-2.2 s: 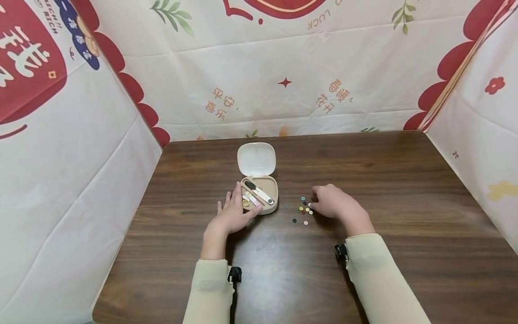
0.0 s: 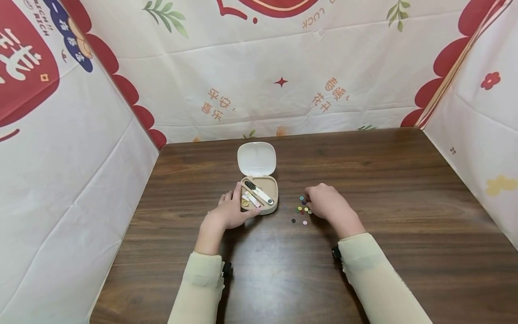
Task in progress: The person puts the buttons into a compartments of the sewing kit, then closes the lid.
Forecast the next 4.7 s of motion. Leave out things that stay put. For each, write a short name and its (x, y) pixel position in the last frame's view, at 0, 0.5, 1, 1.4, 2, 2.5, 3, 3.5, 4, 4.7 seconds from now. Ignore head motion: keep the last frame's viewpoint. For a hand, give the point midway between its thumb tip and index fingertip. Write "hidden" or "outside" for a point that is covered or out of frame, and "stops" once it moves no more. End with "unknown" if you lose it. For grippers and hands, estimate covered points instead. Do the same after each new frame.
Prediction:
white button: (308, 203) (308, 204) (308, 203) (303, 201) (279, 189) (274, 192) stops
right hand: (316, 202) (320, 203) (322, 201) (313, 199) (288, 190) (284, 193) (284, 194) (288, 187) (296, 186) (313, 201)

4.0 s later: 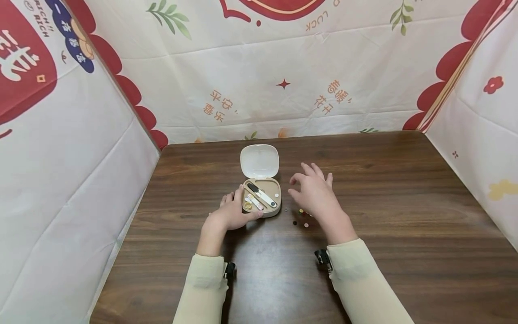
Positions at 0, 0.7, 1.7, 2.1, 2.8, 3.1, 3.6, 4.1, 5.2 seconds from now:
right hand: (298, 188) (315, 204) (323, 208) (325, 209) (327, 209) (328, 209) (328, 209) (330, 210) (325, 206)

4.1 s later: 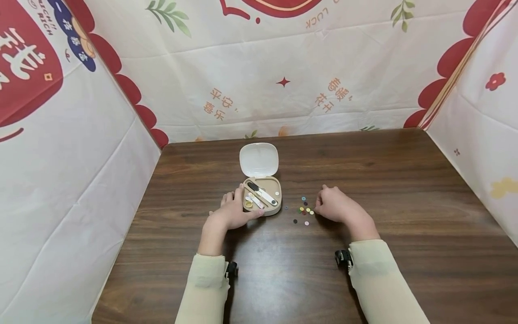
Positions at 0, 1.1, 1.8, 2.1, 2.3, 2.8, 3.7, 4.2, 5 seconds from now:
dark blue button: (316, 207) (313, 205) (301, 197) (295, 194) (289, 191) (275, 186) (269, 187) stops
right hand: (330, 209) (326, 205) (314, 198) (306, 194) (300, 192) (288, 189) (287, 184) (295, 182) (321, 198)

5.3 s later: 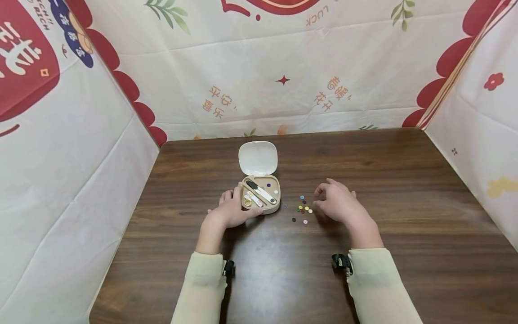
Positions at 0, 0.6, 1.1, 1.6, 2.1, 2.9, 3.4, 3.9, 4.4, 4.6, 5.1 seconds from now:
cream button: (310, 211) (310, 211) (310, 210) (310, 210) (312, 210) (313, 212) (313, 212) (298, 192) (285, 187) (283, 184) (274, 185)
right hand: (323, 201) (320, 209) (323, 211) (321, 209) (323, 210) (325, 211) (324, 210) (307, 191) (295, 186) (292, 183) (285, 185)

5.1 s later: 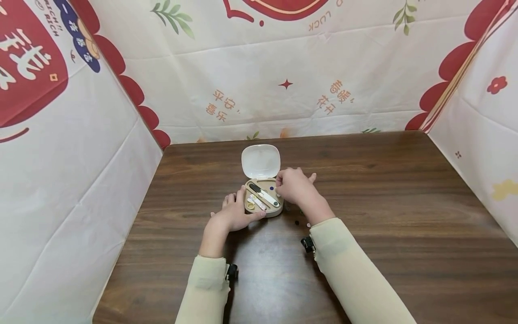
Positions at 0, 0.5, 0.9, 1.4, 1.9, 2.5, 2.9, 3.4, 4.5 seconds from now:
pink button: (308, 225) (308, 225) (308, 225) (308, 225) (308, 225) (308, 225) (308, 224) (309, 222) (288, 197)
right hand: (288, 188) (287, 184) (293, 182) (314, 201) (321, 219) (320, 224) (323, 223) (322, 220) (299, 197)

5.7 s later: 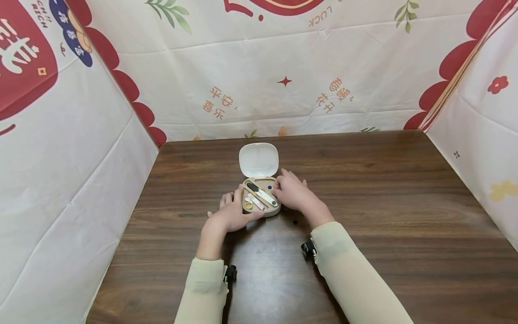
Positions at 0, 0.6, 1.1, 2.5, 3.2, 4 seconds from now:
right hand: (282, 192) (283, 192) (289, 186) (320, 210) stops

